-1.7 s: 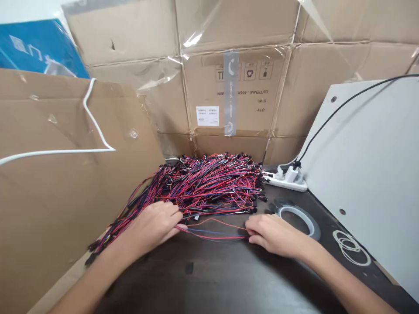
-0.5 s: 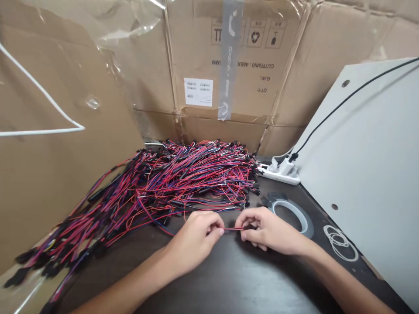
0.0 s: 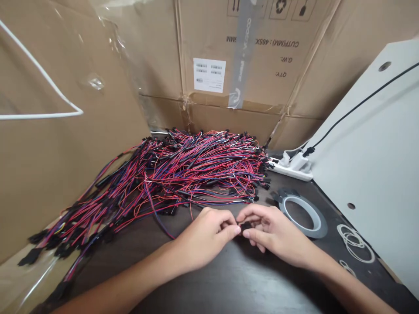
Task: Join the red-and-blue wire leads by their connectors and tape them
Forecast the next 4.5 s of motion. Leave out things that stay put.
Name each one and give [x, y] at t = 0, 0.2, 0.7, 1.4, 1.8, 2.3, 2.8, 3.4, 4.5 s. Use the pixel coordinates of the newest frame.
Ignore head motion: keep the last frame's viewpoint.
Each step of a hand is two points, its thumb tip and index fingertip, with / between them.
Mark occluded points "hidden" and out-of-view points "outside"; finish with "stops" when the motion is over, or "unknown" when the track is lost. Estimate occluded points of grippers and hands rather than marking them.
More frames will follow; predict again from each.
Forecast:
red-and-blue wire lead with black connector: [238, 226] [237, 230] [239, 230] [240, 229] [239, 232] [238, 234] [242, 227] [244, 231] [245, 243]
left hand: [238, 227]/[235, 239] [237, 231]/[237, 241] [242, 235]/[239, 235] [235, 228]/[235, 235] [232, 230]/[238, 241] [236, 237]/[241, 245] [236, 230]/[240, 241] [239, 229]/[240, 239] [242, 244]/[240, 252]
right hand: [244, 235]/[238, 227] [239, 231]/[238, 229] [244, 217]/[249, 225] [249, 213]/[252, 221] [241, 229]/[245, 231] [237, 229]/[245, 243] [253, 214]/[257, 222] [243, 224]/[247, 232] [247, 237]/[246, 240]

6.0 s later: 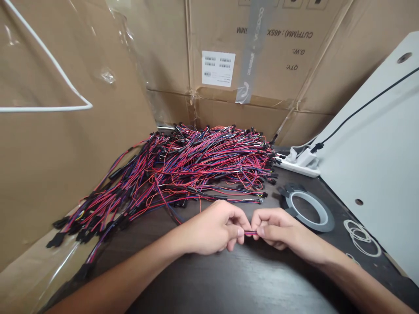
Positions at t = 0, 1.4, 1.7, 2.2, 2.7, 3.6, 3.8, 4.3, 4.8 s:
red-and-blue wire lead with black connector: [248, 233] [251, 234] [250, 236] [252, 234] [251, 231] [251, 225] stops
left hand: [241, 233]/[248, 240] [243, 233]/[247, 238] [243, 235]/[246, 243] [244, 236]/[244, 244] [246, 232]/[247, 240] [244, 228]/[244, 231] [245, 225]/[245, 230] [243, 222]/[245, 233] [248, 225]/[248, 231]
right hand: [252, 233]/[257, 239] [257, 229]/[261, 237] [256, 233]/[262, 244] [260, 232]/[266, 243] [254, 232]/[259, 241] [259, 216]/[257, 221] [261, 211]/[260, 215] [261, 209]/[259, 206] [248, 223]/[253, 227]

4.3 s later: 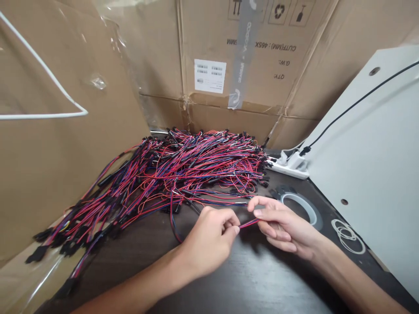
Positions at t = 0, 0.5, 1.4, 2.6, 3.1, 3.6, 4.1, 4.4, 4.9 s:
red-and-blue wire lead with black connector: [244, 226] [242, 226] [244, 227] [245, 228] [246, 228] [242, 227] [243, 225] [248, 230] [249, 237]
right hand: [253, 212]/[251, 210] [240, 228]/[246, 231] [242, 219]/[248, 230] [243, 217]/[259, 231] [247, 214]/[266, 232] [250, 212]/[265, 233] [252, 209]/[272, 229] [251, 212]/[268, 237] [245, 214]/[261, 244]

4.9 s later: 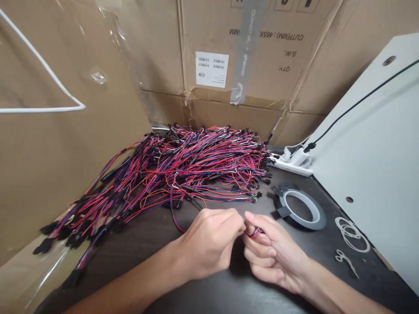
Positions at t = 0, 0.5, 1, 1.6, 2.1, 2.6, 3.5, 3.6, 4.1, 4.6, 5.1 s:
red-and-blue wire lead with black connector: [249, 234] [251, 234] [250, 235] [248, 224] [245, 224] [241, 223] [241, 219] [243, 219] [245, 219] [244, 224] [245, 224]
left hand: [235, 229]/[242, 241] [238, 230]/[243, 241] [239, 229]/[245, 242] [244, 226]/[239, 233] [239, 223]/[236, 231] [236, 223]/[236, 232] [235, 219]/[236, 227] [238, 220]/[238, 227] [241, 222]/[239, 229] [239, 224]/[238, 234] [240, 225]/[237, 233]
right hand: [246, 210]/[262, 240] [242, 211]/[255, 240] [242, 210]/[253, 240] [256, 203]/[283, 217] [254, 205]/[278, 227] [247, 219]/[248, 232] [249, 211]/[244, 217] [252, 209]/[247, 213] [255, 206]/[260, 206] [253, 218]/[259, 220] [257, 221]/[258, 212]

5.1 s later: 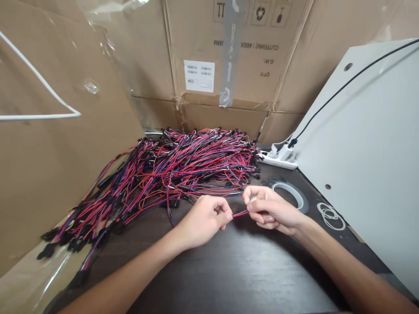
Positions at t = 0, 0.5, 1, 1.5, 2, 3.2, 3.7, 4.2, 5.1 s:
red-and-blue wire lead with black connector: [236, 215] [238, 220] [238, 220] [235, 215] [235, 217] [227, 214] [228, 212] [228, 216] [232, 220]
small piece of gray tape: hidden [273, 202] [273, 202] [271, 204] [287, 194] [233, 208] [238, 206] [238, 209] [233, 214]
left hand: [232, 216]/[230, 223] [233, 222]/[230, 227] [233, 221]/[230, 225] [231, 217]/[228, 222] [230, 219]/[229, 225] [224, 214]/[223, 220] [223, 214]/[222, 220] [225, 216]/[223, 223] [225, 220]/[228, 227]
right hand: [247, 210]/[247, 203] [269, 224]/[263, 215] [284, 241]/[282, 250] [274, 206]/[271, 207] [288, 191]/[290, 198] [236, 205]/[240, 220] [239, 203]/[245, 218] [239, 209]/[242, 223] [233, 213]/[235, 219]

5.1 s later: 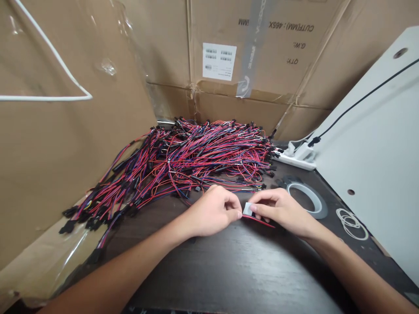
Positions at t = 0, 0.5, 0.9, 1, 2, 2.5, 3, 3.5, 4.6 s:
right hand: [247, 208]/[248, 214] [245, 209]/[247, 216] [245, 209]/[247, 215] [245, 209]/[247, 215] [245, 208]/[242, 207] [247, 218]/[252, 224] [251, 214]/[253, 221] [248, 217]/[255, 227] [250, 216]/[259, 221]

